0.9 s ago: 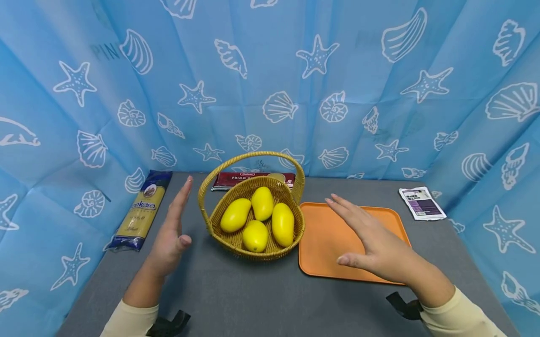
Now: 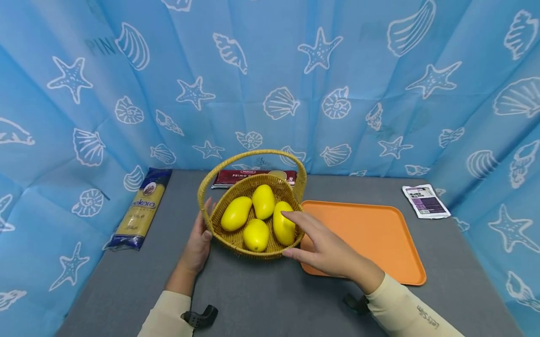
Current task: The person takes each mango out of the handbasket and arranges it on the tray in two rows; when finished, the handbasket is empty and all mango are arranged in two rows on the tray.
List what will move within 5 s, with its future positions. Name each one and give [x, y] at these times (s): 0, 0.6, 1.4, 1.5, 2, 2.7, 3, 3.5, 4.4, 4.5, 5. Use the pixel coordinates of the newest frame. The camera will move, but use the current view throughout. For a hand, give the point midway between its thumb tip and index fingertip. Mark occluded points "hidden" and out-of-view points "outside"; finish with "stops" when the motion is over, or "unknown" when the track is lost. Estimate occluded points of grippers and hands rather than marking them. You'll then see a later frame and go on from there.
yellow mango: [256, 235] [256, 235] [250, 235] [250, 235] [253, 227] [273, 221] [282, 217] [304, 212] [331, 220] [334, 220] [337, 221]
left hand: [215, 211] [228, 220] stops
right hand: [288, 232] [261, 234] [253, 235] [253, 236] [255, 227] [275, 218] [284, 215] [307, 209] [333, 212] [336, 212] [340, 214]

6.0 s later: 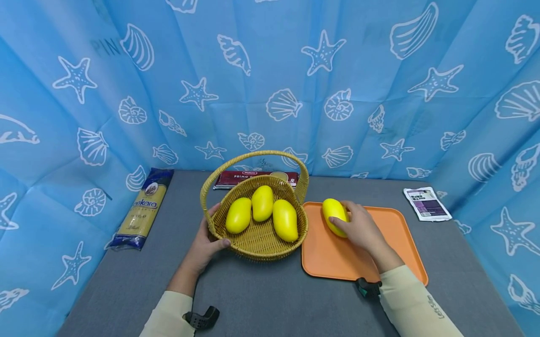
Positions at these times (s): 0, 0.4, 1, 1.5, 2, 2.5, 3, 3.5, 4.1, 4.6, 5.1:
yellow mango: [285, 221] [285, 221] [285, 221] [285, 221] [285, 221] [285, 221] [285, 221] [281, 219] [277, 221] [273, 216] [277, 214]
right hand: [340, 210] [341, 212] [346, 211] [348, 203] [343, 197] [323, 202] [291, 213] [274, 214] [276, 222] [277, 214] [283, 213]

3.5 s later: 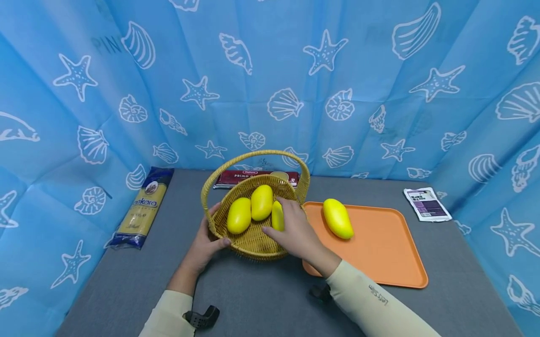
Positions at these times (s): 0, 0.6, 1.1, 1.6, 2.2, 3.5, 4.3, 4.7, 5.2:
yellow mango: [282, 219] [277, 221] [273, 215] [278, 213] [304, 215] [368, 213] [372, 224] stops
right hand: [275, 213] [276, 221] [277, 214] [284, 212] [313, 213] [380, 211] [385, 218] stops

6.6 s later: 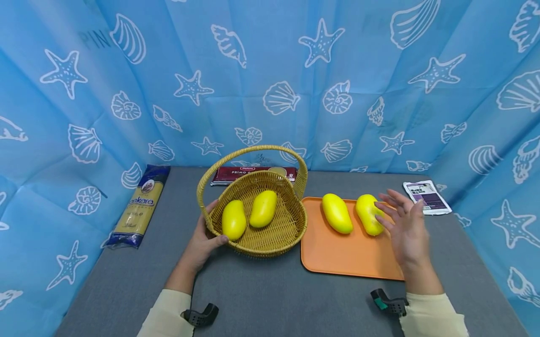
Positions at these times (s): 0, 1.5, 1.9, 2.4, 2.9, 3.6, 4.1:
right hand: [405, 192] [280, 211] [262, 209] [256, 219] [266, 219] [266, 214] [265, 206]

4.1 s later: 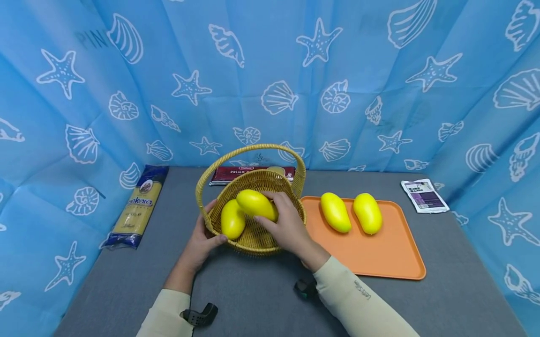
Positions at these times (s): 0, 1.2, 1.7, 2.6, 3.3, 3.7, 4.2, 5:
yellow mango: [256, 206] [288, 217] [316, 225] [329, 244] [331, 246] stops
right hand: [263, 205] [300, 217] [325, 226] [337, 239] [341, 240] [344, 240] [346, 240] [356, 230]

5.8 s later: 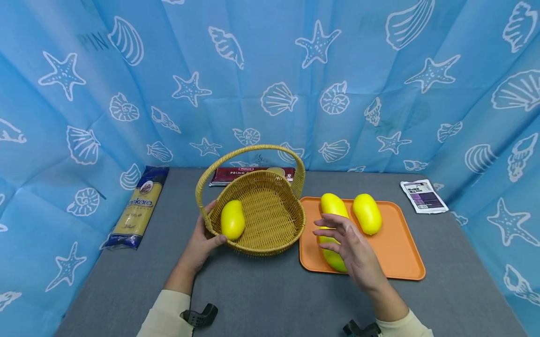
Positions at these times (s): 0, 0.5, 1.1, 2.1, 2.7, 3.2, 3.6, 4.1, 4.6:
yellow mango: [233, 220] [233, 220] [233, 220] [234, 229] [234, 219] [236, 208] [242, 210] [258, 219] [279, 227]
right hand: [339, 219] [280, 225] [248, 215] [236, 225] [239, 216] [243, 208] [249, 210] [267, 220] [288, 230]

